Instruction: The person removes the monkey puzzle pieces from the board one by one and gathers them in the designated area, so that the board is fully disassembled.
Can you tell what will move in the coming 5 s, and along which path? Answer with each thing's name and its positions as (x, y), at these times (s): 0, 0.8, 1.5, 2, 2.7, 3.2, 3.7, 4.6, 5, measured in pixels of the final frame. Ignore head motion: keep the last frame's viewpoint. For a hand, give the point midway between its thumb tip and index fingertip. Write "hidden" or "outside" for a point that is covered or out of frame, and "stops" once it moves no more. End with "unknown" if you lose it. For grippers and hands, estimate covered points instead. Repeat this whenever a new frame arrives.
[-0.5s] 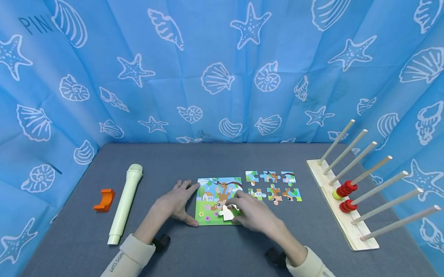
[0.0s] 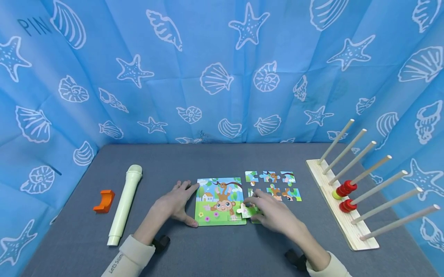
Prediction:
green puzzle piece with pink flower: (248, 211) (278, 216) (277, 216) hidden hidden (282, 216) stops
right hand: (251, 212) (280, 217) (277, 217) (263, 213) (242, 214) (233, 215) stops

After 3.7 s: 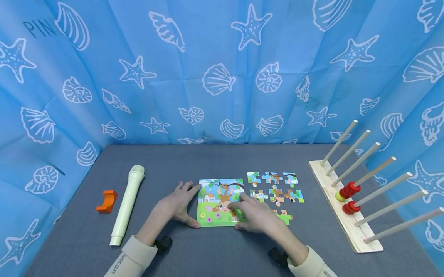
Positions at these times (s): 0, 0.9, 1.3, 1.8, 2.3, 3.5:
green corner puzzle piece with yellow flower: (239, 215) (238, 215) (238, 215) (248, 216) (263, 217) hidden
right hand: (235, 219) (236, 219) (237, 218) (246, 220) (263, 221) unknown

